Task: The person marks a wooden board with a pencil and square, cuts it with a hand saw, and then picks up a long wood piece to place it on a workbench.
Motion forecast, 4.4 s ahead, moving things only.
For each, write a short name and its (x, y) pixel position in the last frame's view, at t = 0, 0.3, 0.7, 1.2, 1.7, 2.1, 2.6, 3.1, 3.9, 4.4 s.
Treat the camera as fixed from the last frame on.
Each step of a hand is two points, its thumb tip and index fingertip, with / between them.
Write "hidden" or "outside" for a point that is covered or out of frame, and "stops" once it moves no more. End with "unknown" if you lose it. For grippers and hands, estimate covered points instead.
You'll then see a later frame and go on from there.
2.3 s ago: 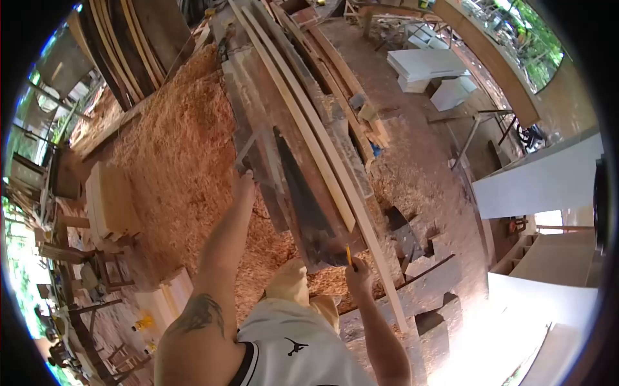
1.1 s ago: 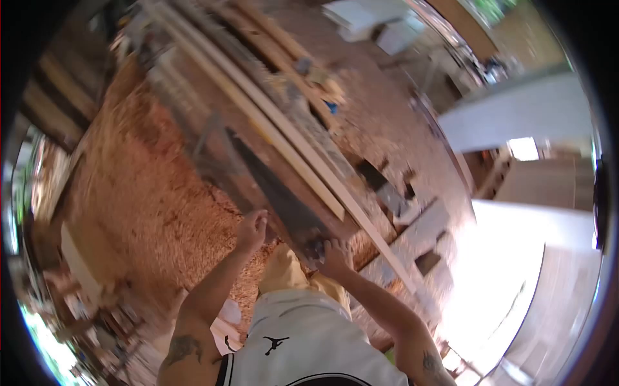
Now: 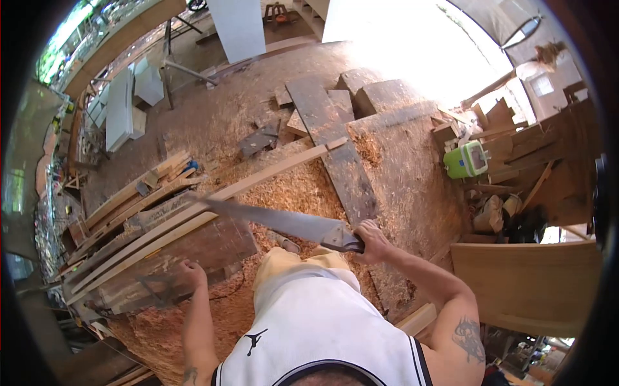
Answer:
hand saw: (290, 225) (372, 236) (393, 250) (387, 289) (369, 309) (363, 303) (344, 310) (331, 322) (332, 264) (313, 235)
long pale wooden strip: (208, 201) (208, 201) (208, 201) (190, 210) (198, 218) (201, 225) (199, 217) (203, 214) (315, 175) (317, 181)
left hand: (189, 263)/(187, 262) (230, 250)/(229, 248) (245, 237)/(244, 234) (211, 216)/(205, 192) (202, 229)/(201, 210) (207, 240)/(206, 222) (214, 246)/(208, 227) (219, 250)/(211, 227) (315, 191)/(307, 191) (317, 187)/(307, 191)
right hand: (355, 255)/(356, 236) (381, 264)/(386, 262) (399, 280)/(396, 288) (386, 307)/(380, 315) (354, 328)/(345, 334) (347, 328)/(338, 331) (341, 343)/(330, 346) (330, 354)/(323, 354) (313, 321)/(319, 313) (289, 292)/(303, 284)

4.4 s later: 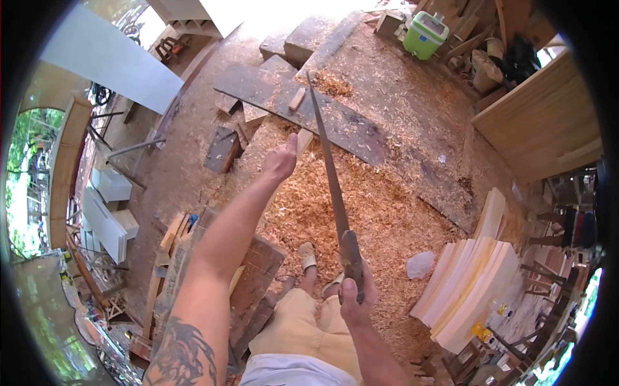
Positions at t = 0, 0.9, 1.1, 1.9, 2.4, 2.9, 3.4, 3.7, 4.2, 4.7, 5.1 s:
hand saw: (338, 198) (320, 201) (319, 199) (317, 205) (320, 213) (322, 222) (323, 221) (322, 217) (323, 219) (324, 212) (331, 209)
left hand: (293, 135)/(290, 151) (300, 134)/(295, 153) (299, 134)/(295, 154) (299, 134)/(294, 152) (299, 135)/(294, 152) (300, 134)/(294, 154) (300, 134)/(294, 153) (300, 134)/(295, 154) (299, 134)/(294, 155) (298, 133)/(294, 157) (298, 124)/(295, 145)
right hand: (347, 281)/(359, 260) (329, 277)/(345, 254) (327, 277)/(342, 255) (326, 279)/(341, 256) (331, 293)/(346, 270) (330, 303)/(347, 280) (333, 306)/(347, 284) (332, 301)/(346, 276) (334, 305)/(349, 283) (336, 299)/(352, 275) (341, 300)/(355, 279)

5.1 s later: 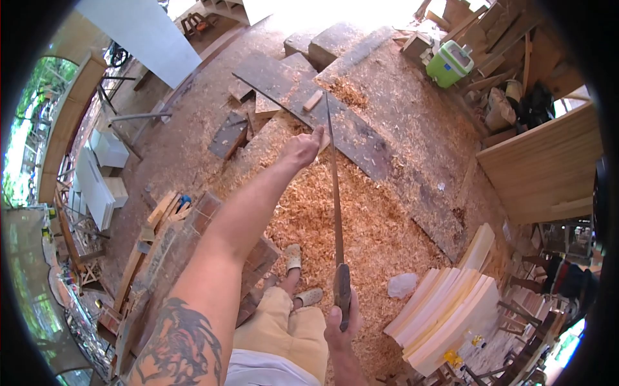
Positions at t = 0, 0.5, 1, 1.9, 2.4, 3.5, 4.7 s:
hand saw: (338, 217) (331, 215) (330, 217) (328, 208) (328, 205) (328, 215) (323, 215)
long pale wooden strip: (324, 141) (322, 142) (323, 141) (320, 140) (321, 141) (322, 142) (297, 167)
left hand: (319, 126)/(310, 147) (315, 126)/(308, 149) (318, 126)/(311, 154) (319, 127)/(310, 155) (319, 126)/(310, 152) (320, 126)/(311, 156) (287, 187)/(281, 174)
right hand: (333, 308)/(349, 289) (329, 302)/(348, 281) (326, 305)/(344, 284) (327, 299)/(343, 278) (326, 294)/(344, 273) (325, 308)/(343, 286) (323, 293)/(339, 266)

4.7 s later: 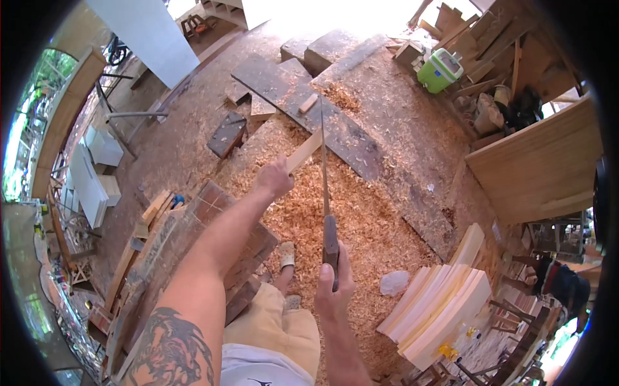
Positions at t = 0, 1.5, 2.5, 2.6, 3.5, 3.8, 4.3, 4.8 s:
hand saw: (326, 193) (308, 226) (279, 246) (279, 242) (277, 252) (278, 249) (277, 243) (277, 207)
long pale wooden strip: (298, 157) (277, 176) (263, 191) stops
left hand: (288, 176)/(283, 164) (278, 194)/(265, 183) (260, 209)/(249, 198) stops
right hand: (327, 266)/(341, 242) (312, 297)/(325, 273) (278, 318)/(293, 295) (277, 318)/(292, 296) (275, 334)/(293, 311) (279, 328)/(295, 305) (277, 318)/(291, 295) (279, 269)/(294, 247)

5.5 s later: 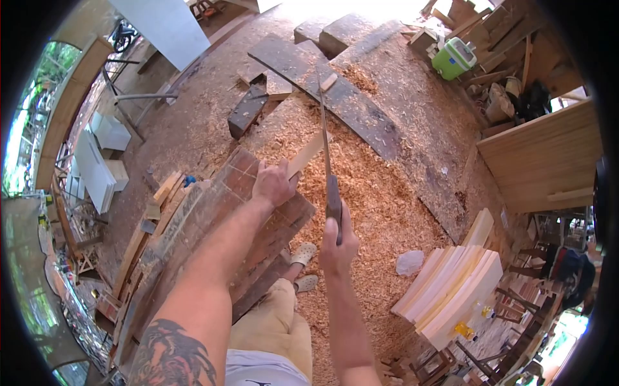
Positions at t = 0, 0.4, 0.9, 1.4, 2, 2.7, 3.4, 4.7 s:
hand saw: (327, 162) (330, 223) (327, 181) (326, 161) (326, 179) (326, 176) (326, 175) (326, 196)
right hand: (330, 222)/(342, 202) (334, 306)/(346, 280) (329, 254)/(342, 231) (329, 224)/(339, 206) (329, 248)/(340, 227) (327, 243)/(339, 222) (327, 242)/(337, 221) (328, 265)/(340, 243)

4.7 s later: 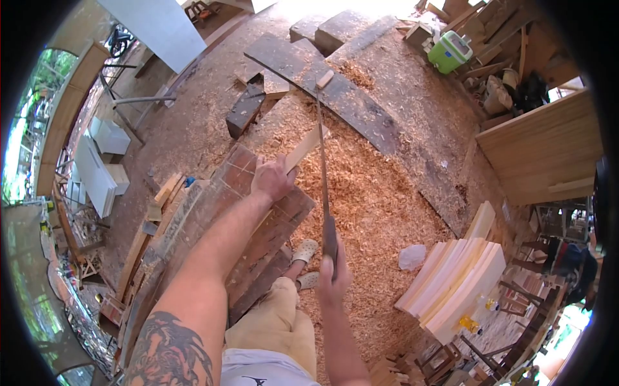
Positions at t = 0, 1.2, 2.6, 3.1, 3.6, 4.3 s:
hand saw: (324, 188) (328, 215) (327, 185) (328, 218) (325, 164) (326, 194)
right hand: (328, 257)/(340, 235) (331, 295)/(343, 270) (330, 258)/(339, 235) (330, 297)/(342, 273) (326, 230)/(339, 209) (330, 268)/(341, 246)

